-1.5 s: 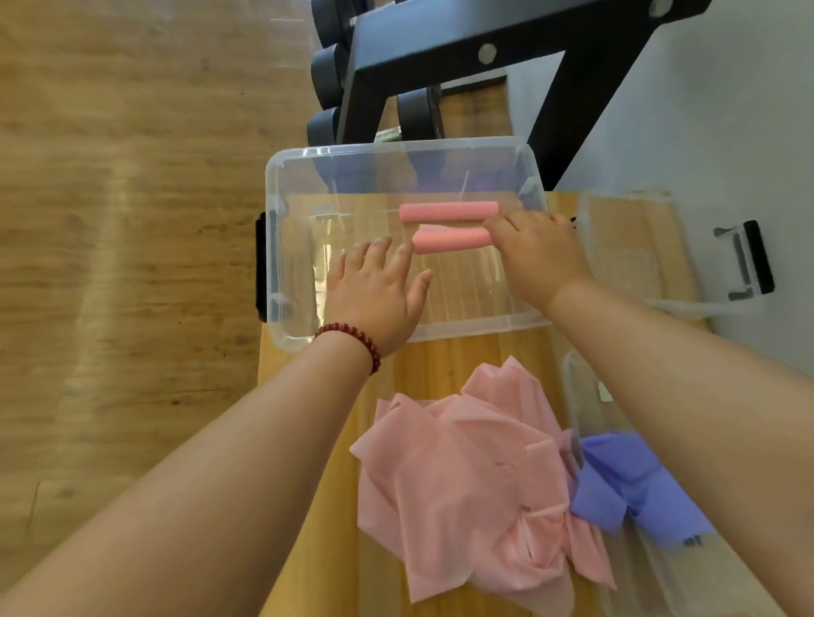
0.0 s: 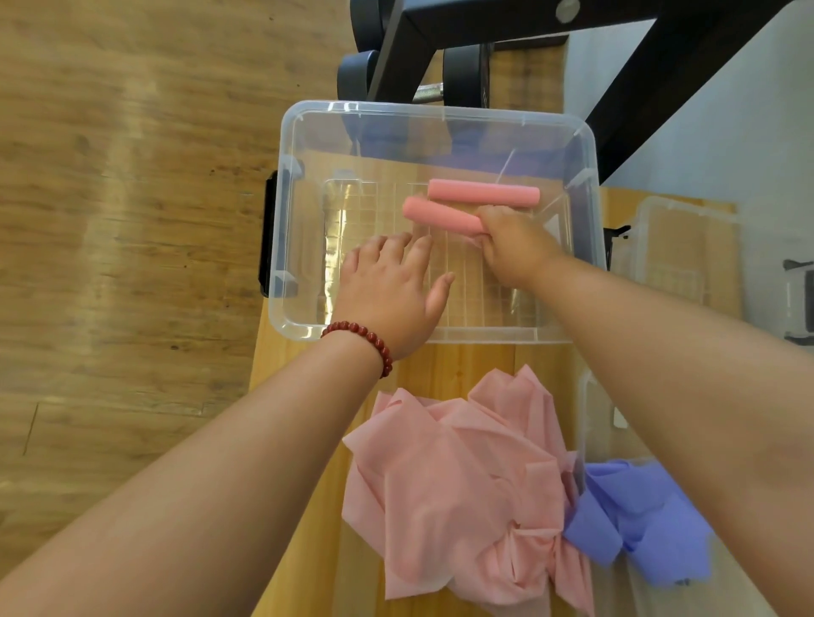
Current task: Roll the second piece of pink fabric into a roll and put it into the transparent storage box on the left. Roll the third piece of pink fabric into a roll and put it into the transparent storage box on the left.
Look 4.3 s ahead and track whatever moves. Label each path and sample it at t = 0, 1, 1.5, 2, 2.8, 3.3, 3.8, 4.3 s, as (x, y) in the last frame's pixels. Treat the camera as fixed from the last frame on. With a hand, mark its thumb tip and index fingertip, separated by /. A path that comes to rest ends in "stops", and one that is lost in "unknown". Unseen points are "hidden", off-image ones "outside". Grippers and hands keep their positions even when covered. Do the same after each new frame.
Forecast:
rolled pink fabric: (455, 220) (458, 215) (460, 213) (462, 207) (467, 209) (483, 212) stops
left hand: (445, 271)/(425, 233) (445, 271)/(423, 233) (444, 270)/(422, 232) (443, 270)/(422, 231) (446, 272)/(418, 251) (438, 393)/(419, 349) (443, 524)/(438, 465) (474, 491)/(462, 456)
right hand: (484, 233)/(475, 229) (488, 228)/(483, 218) (486, 222)/(480, 209) (493, 214)/(487, 202) (483, 221)/(487, 207) (507, 379)/(516, 351) (491, 510)/(498, 483) (493, 493)/(496, 464)

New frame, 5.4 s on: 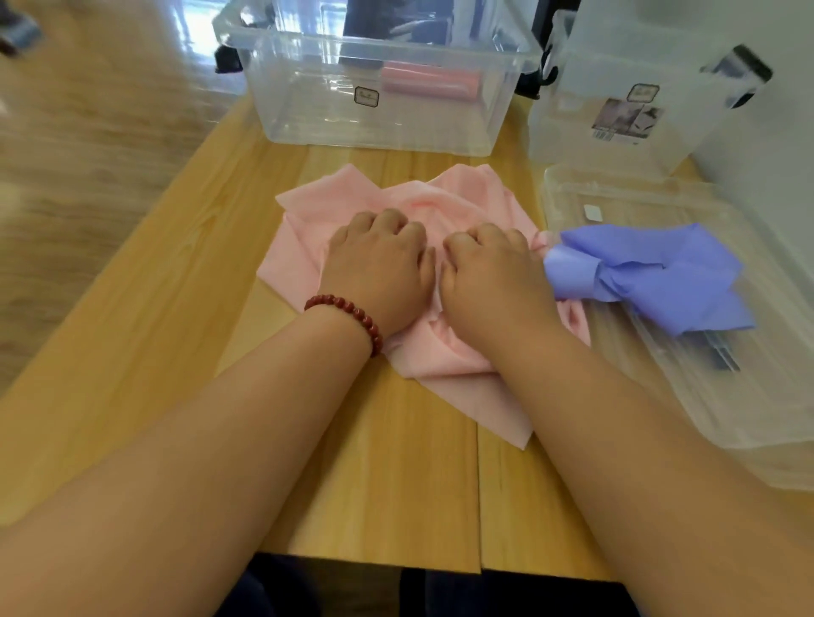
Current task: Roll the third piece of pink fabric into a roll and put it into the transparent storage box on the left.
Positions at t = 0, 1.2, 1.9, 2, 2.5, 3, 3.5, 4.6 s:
long pink fabric strip: (432, 286) (462, 329) (468, 361) (461, 379) (460, 407) (430, 405) (442, 430) (335, 373)
left hand: (426, 242)/(412, 240) (431, 301)/(424, 251) (417, 360)/(348, 313) (384, 375)/(341, 325) (372, 315)/(389, 292) (359, 326)/(361, 316) (355, 326)/(360, 316) (277, 320)/(301, 328)
right hand: (451, 253)/(453, 245) (494, 269)/(496, 288) (604, 478)/(576, 421) (603, 498)/(568, 465) (543, 381)/(527, 388) (462, 294)/(454, 312) (500, 409)/(499, 425) (444, 244)/(439, 181)

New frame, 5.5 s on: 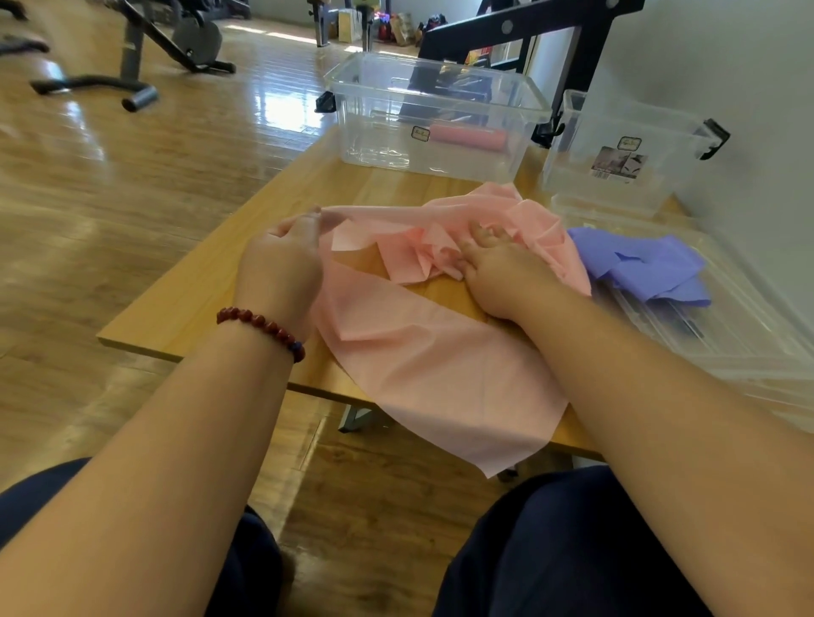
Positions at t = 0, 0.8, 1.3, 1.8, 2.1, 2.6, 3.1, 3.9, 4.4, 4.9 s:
long pink fabric strip: (407, 324) (422, 319) (444, 318) (440, 321) (450, 323) (440, 325) (454, 323) (471, 327) (483, 329) (489, 327)
left hand: (308, 210)/(325, 213) (396, 227)/(392, 224) (428, 246)/(431, 243) (396, 212)/(399, 218) (418, 212)/(414, 236) (401, 221)/(401, 235) (417, 234)/(424, 244) (446, 216)/(470, 260) (494, 266)/(483, 268) (458, 240)/(471, 246)
right hand: (455, 252)/(455, 223) (475, 228)/(455, 216) (480, 236)/(479, 228) (467, 228)/(469, 224) (496, 227)/(488, 232) (484, 213)/(482, 214) (502, 228)/(495, 229) (511, 259)/(512, 252) (525, 312)/(524, 239) (531, 241)/(523, 245)

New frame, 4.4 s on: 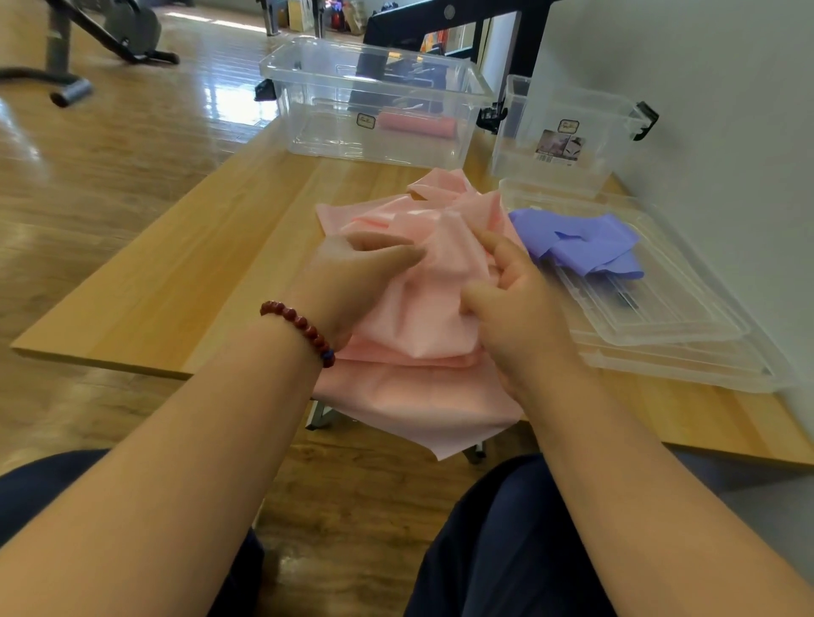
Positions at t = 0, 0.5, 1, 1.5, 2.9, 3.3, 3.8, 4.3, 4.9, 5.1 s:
long pink fabric strip: (426, 312) (433, 310) (441, 312) (443, 326) (422, 319) (403, 285) (400, 266) (428, 235) (439, 258) (440, 263)
left hand: (431, 248)/(423, 251) (396, 224)/(412, 230) (414, 211)/(436, 254) (393, 240)/(404, 245) (376, 183)/(383, 197) (359, 98)/(360, 123) (346, 44)/(348, 77) (465, 54)/(464, 112) (481, 95)/(480, 67) (466, 88)/(452, 110)
right hand: (465, 292)/(459, 220) (466, 221)/(463, 227) (510, 286)/(510, 237) (484, 247)/(492, 272) (437, 237)/(439, 236) (467, 120)/(456, 139) (496, 117)/(492, 127) (557, 24)/(533, 12) (532, 63)/(484, 131) (516, 92)/(515, 85)

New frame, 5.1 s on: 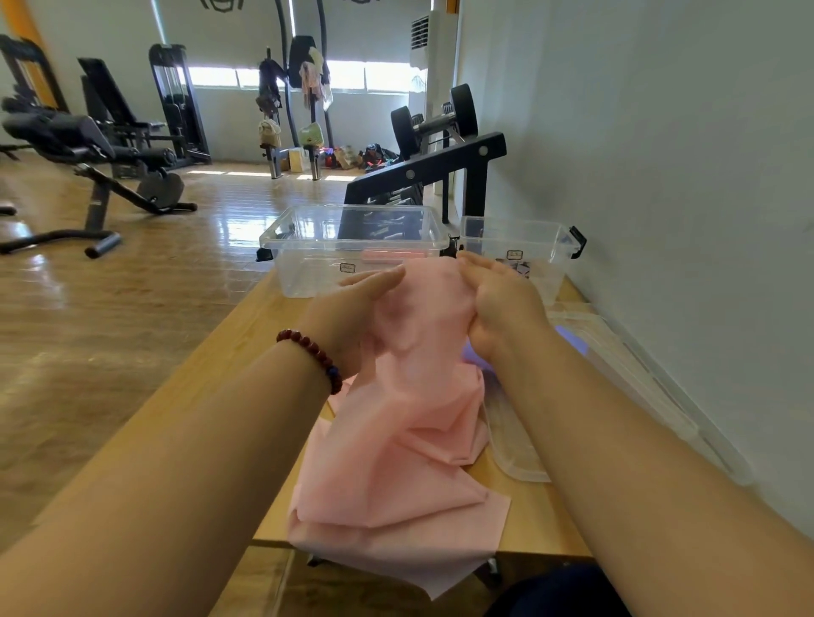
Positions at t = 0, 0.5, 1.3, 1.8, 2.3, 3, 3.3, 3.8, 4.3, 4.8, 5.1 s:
left hand: (406, 273)/(402, 281) (413, 283)/(440, 299) (400, 297)/(410, 314) (398, 266)/(421, 318) (401, 273)/(405, 276) (390, 270)/(400, 269) (386, 281)/(388, 282) (390, 292)/(393, 287) (382, 290)/(391, 301) (386, 272)/(409, 274) (393, 271)/(419, 285)
right hand: (450, 263)/(448, 258) (468, 323)/(466, 274) (458, 253)/(451, 241) (455, 265)/(455, 259) (467, 284)/(431, 330) (454, 263)/(398, 319) (449, 261)/(437, 269) (443, 265)/(369, 315) (451, 275)/(458, 258) (475, 301)/(460, 333) (426, 277)/(414, 289)

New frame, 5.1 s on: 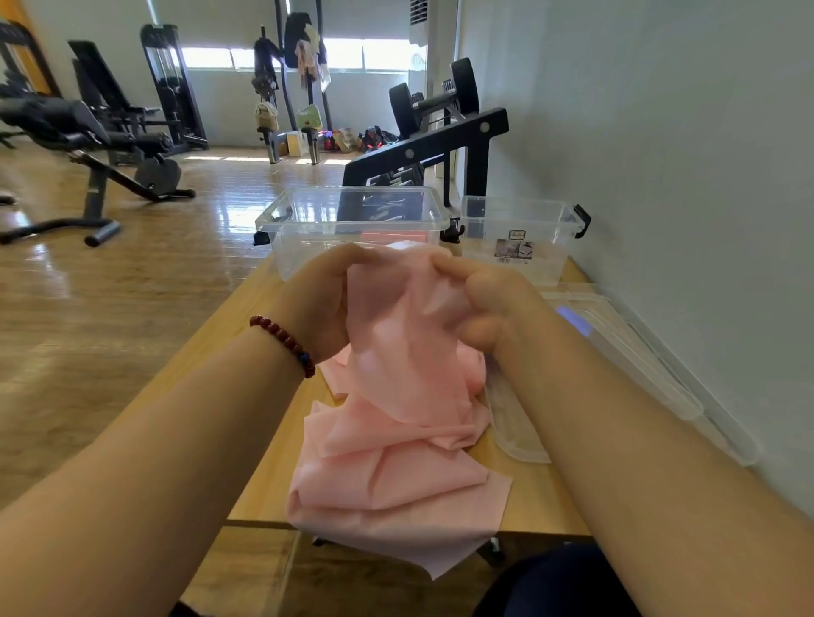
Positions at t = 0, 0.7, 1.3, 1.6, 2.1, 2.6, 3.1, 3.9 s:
long pink fabric strip: (407, 388) (405, 389) (396, 377) (389, 376) (392, 413) (390, 416) (402, 435) (397, 435)
left hand: (389, 249)/(417, 264) (383, 257)/(399, 260) (351, 236)/(355, 231) (341, 241)/(344, 240) (341, 289)/(342, 293) (343, 324)/(355, 322) (390, 436)/(396, 418) (379, 407)/(386, 395)
right hand: (424, 257)/(412, 269) (475, 259)/(418, 304) (431, 223)/(427, 221) (416, 230)/(414, 228) (426, 295)/(422, 284) (420, 316)/(419, 304) (426, 396)/(418, 390) (424, 488)/(431, 445)

